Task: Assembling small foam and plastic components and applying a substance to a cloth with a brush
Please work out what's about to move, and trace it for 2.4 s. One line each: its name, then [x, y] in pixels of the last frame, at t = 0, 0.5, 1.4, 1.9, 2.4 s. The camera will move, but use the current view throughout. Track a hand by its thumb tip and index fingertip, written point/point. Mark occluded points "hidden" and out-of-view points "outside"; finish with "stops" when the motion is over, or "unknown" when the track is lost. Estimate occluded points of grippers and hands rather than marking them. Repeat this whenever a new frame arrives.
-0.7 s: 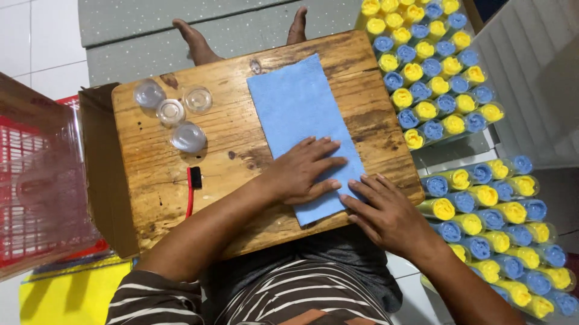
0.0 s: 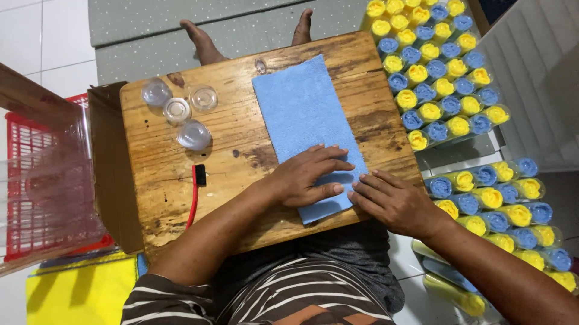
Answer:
blue cloth: [308, 134] [302, 114] stops
left hand: [341, 190]/[353, 169] [323, 203]/[320, 137] [283, 123]/[271, 120] [318, 167]/[312, 131] [315, 181]/[309, 133]
right hand: [366, 205]/[351, 195] [346, 127]/[338, 127] [338, 117]/[330, 100] [337, 115]/[335, 99] [299, 146]/[299, 113]

